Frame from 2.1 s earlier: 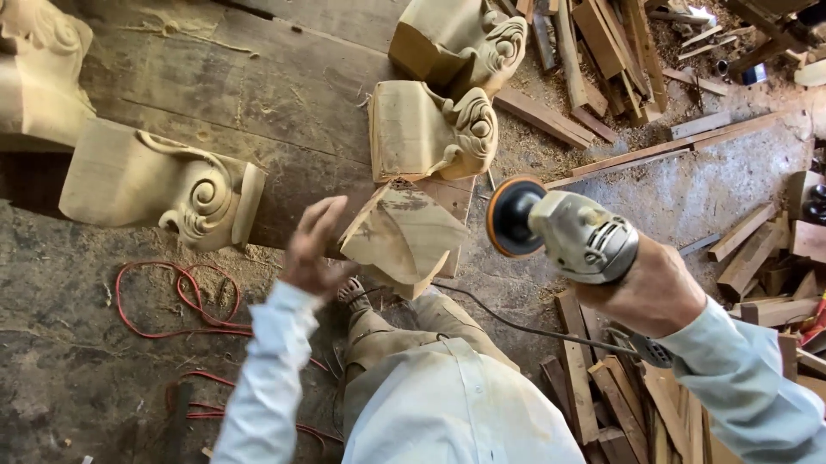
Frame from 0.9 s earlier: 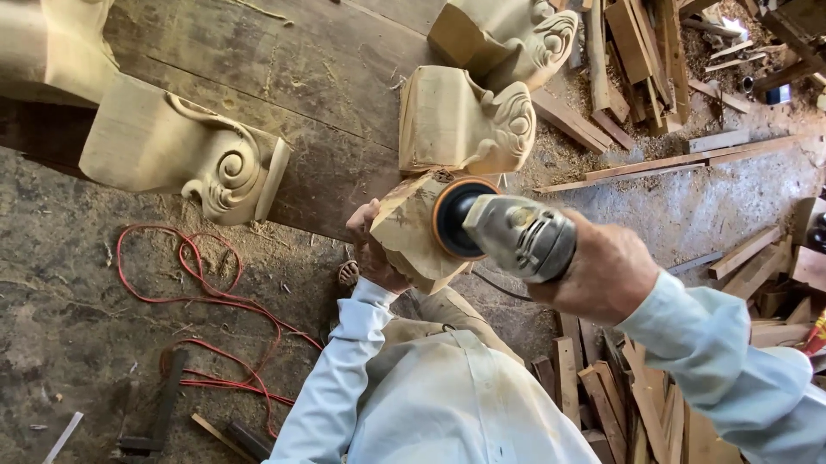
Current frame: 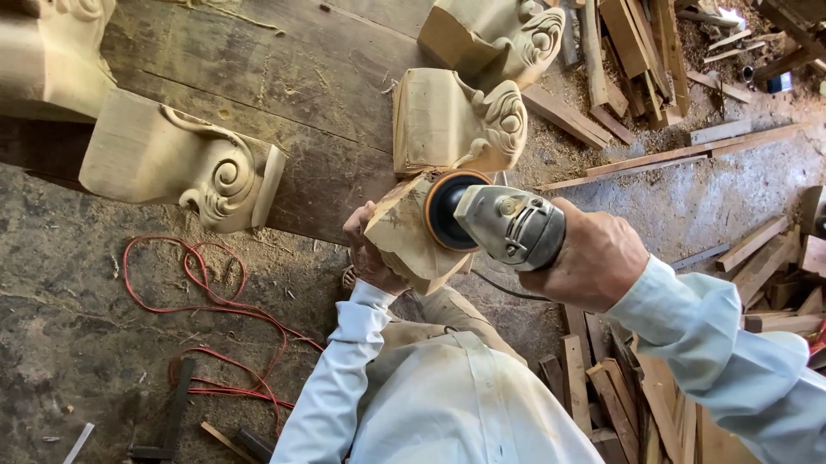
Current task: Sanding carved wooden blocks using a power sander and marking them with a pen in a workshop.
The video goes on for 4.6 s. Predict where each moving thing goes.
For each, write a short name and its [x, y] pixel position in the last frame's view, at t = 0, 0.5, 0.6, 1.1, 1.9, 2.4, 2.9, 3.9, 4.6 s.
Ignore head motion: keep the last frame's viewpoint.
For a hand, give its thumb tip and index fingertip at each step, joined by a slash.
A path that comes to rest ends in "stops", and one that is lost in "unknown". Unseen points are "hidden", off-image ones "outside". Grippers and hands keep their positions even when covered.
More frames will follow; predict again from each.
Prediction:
power sander with orange disc: [507, 226] [489, 191] [488, 196] [480, 190] [449, 234] [447, 241] [513, 216] [574, 219] [499, 190]
carved wooden block: [416, 232] [424, 238] [424, 238] [422, 240] [428, 269] [428, 273] [423, 233] [408, 212] [399, 215]
left hand: [425, 245]/[382, 215] [425, 243]/[390, 218] [424, 244]/[390, 219] [423, 244]/[398, 222] [421, 245]/[405, 235] [432, 250]/[401, 221] [433, 250]/[375, 208] [389, 259]/[347, 193] [391, 242]/[364, 210]
right hand: [529, 266]/[545, 228] [511, 233]/[523, 194] [505, 243]/[523, 199] [503, 231]/[510, 191] [482, 271]/[489, 228] [481, 274]/[491, 236] [522, 253]/[538, 218] [566, 263]/[566, 204] [505, 235]/[515, 191]

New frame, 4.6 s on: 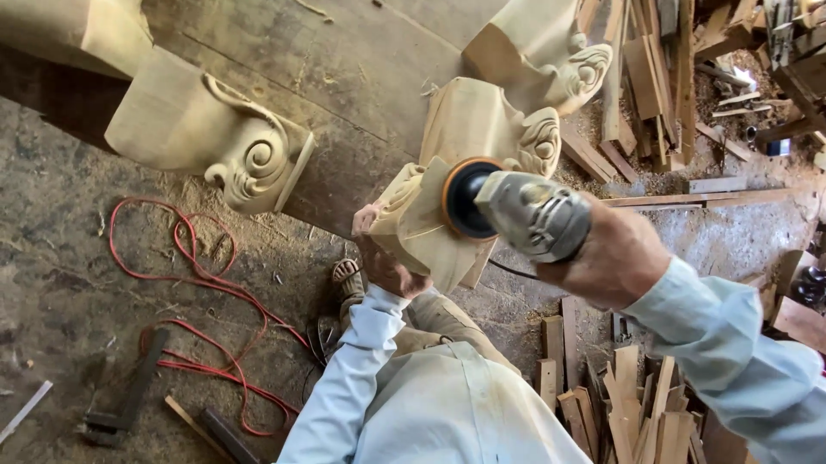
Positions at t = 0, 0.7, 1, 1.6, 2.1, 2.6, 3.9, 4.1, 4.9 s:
power sander with orange disc: [529, 214] [511, 245] [522, 223] [523, 249] [527, 240] [513, 257] [497, 285] [489, 288] [492, 294]
left hand: [416, 250]/[392, 212] [425, 246]/[390, 216] [425, 246]/[389, 213] [426, 254]/[393, 219] [397, 245]/[391, 201] [418, 252]/[395, 220] [427, 248]/[411, 219] [428, 244]/[403, 215] [429, 247]/[398, 215]
right hand: [529, 259]/[544, 218] [522, 281]/[539, 238] [529, 268]/[546, 228] [528, 293]/[542, 251] [534, 285]/[546, 236] [527, 300]/[543, 260] [516, 326]/[531, 287] [510, 330]/[526, 290] [512, 339]/[530, 296]

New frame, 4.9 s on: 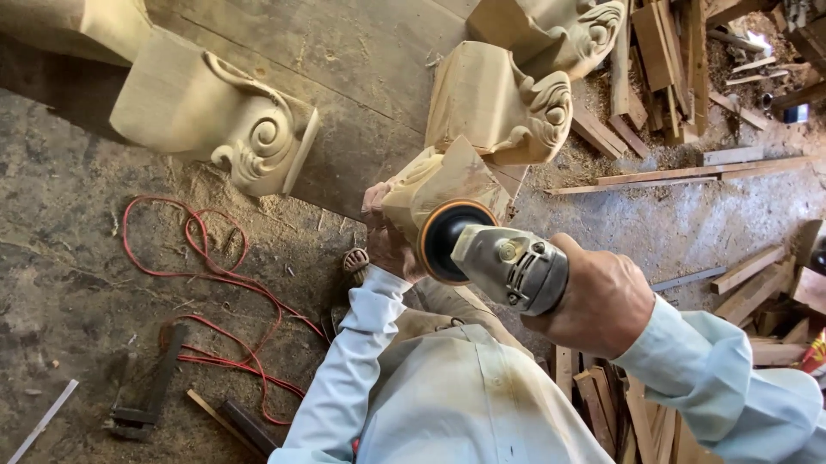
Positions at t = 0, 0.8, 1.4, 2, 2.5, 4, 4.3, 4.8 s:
power sander with orange disc: [507, 266] [642, 213] [514, 210] [501, 227] [476, 215] [468, 235] [476, 204] [460, 254]
carved wooden block: [436, 191] [423, 197] [409, 193] [408, 191] [396, 194] [423, 167] [399, 197] [430, 174]
left hand: [440, 226]/[408, 194] [427, 239]/[400, 181] [374, 178]/[374, 157] [384, 175]/[380, 156] [381, 171]/[381, 156] [378, 170]/[378, 155] [392, 188]/[383, 160] [400, 193]/[383, 155]
right hand: [530, 310]/[547, 266] [627, 265]/[631, 236] [534, 256]/[557, 208] [516, 267]/[532, 222] [493, 254]/[513, 206] [489, 278]/[508, 232] [485, 248]/[506, 196] [485, 297]/[500, 250]

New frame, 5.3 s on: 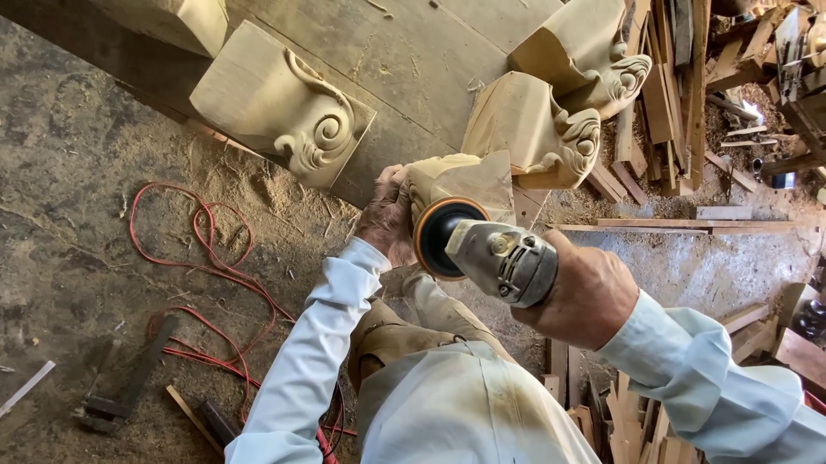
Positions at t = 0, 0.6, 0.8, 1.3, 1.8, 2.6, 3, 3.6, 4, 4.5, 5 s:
power sander with orange disc: [499, 260] [506, 233] [512, 206] [515, 197] [527, 252] [561, 233] [506, 204] [504, 222] [496, 262] [506, 246] [524, 208]
carved wooden block: [461, 187] [452, 176] [431, 218] [434, 225] [445, 198] [446, 214] [438, 231] [444, 167] [462, 189] [460, 183] [435, 220]
left hand: [416, 177]/[417, 161] [417, 183]/[417, 166] [420, 195]/[412, 170] [419, 227]/[407, 174] [412, 185]/[412, 171] [408, 187]/[406, 172] [411, 181]/[410, 168] [414, 176]/[413, 164] [418, 182]/[420, 165] [414, 184]/[413, 168] [418, 230]/[411, 175]
right hand: [519, 302]/[538, 257] [512, 277]/[534, 234] [513, 246]/[541, 208] [512, 243]/[537, 206] [531, 294]/[556, 254] [557, 278]/[582, 239] [511, 245]/[532, 209] [510, 260]/[530, 219] [521, 305]/[537, 259] [521, 286]/[543, 244] [518, 258]/[547, 214]

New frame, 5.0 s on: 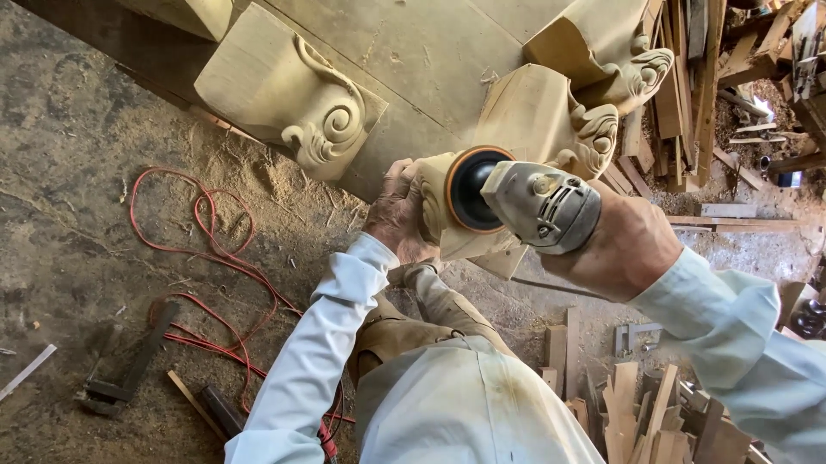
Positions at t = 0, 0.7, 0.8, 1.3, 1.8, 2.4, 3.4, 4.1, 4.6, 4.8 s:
power sander with orange disc: [538, 205] [579, 198] [576, 219] [503, 266] [518, 219] [499, 263] [525, 230] [530, 209] [513, 246] [502, 260]
carved wooden block: [441, 213] [464, 204] [463, 203] [469, 184] [439, 186] [471, 184] [446, 180] [444, 215] [469, 176] [468, 181]
left hand: [423, 222]/[418, 166] [416, 180]/[419, 164] [415, 180]/[418, 162] [416, 175]/[417, 162] [422, 171]/[419, 156] [418, 176]/[418, 163] [432, 237]/[433, 168] [423, 228]/[426, 175] [420, 176]/[418, 163] [421, 175]/[419, 163]
right hand: [530, 256]/[561, 211] [573, 253]/[583, 214] [576, 260]/[573, 212] [526, 311]/[544, 269] [525, 256]/[542, 222] [523, 306]/[539, 262] [531, 277]/[563, 231] [526, 259]/[548, 208] [527, 290]/[550, 249] [522, 310]/[542, 260]

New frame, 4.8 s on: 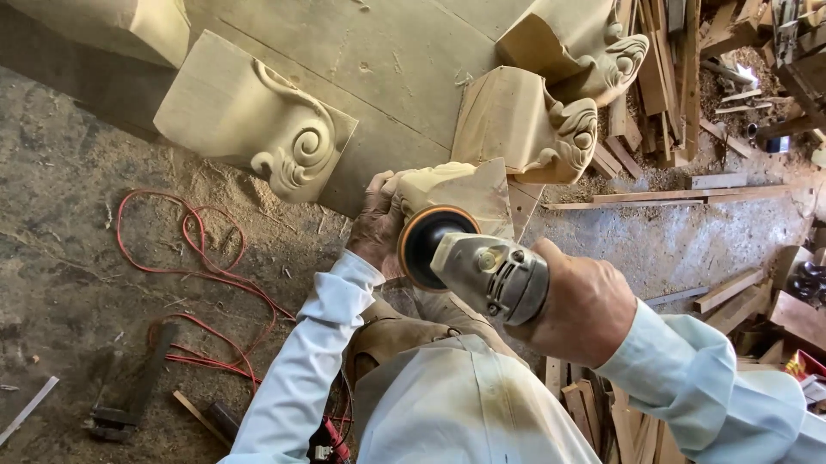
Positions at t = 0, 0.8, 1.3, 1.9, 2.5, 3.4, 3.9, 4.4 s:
power sander with orange disc: [489, 273] [526, 232] [502, 201] [527, 269] [551, 175] [600, 315] [742, 330] [578, 352]
carved wooden block: [450, 191] [438, 219] [440, 238] [453, 211] [457, 223] [480, 234] outside outside
left hand: [404, 185]/[401, 172] [427, 242]/[416, 180] [409, 222]/[401, 178] [415, 214]/[405, 178] [403, 195]/[395, 172] [436, 252]/[401, 187] [626, 445]/[636, 374] outside/[513, 354]
right hand: [514, 323]/[529, 270] [533, 278]/[567, 236] [505, 243]/[535, 206] [546, 309]/[562, 273] [547, 221]/[564, 188] [571, 359]/[575, 343] [747, 363]/[707, 322] [619, 423]/[582, 325]

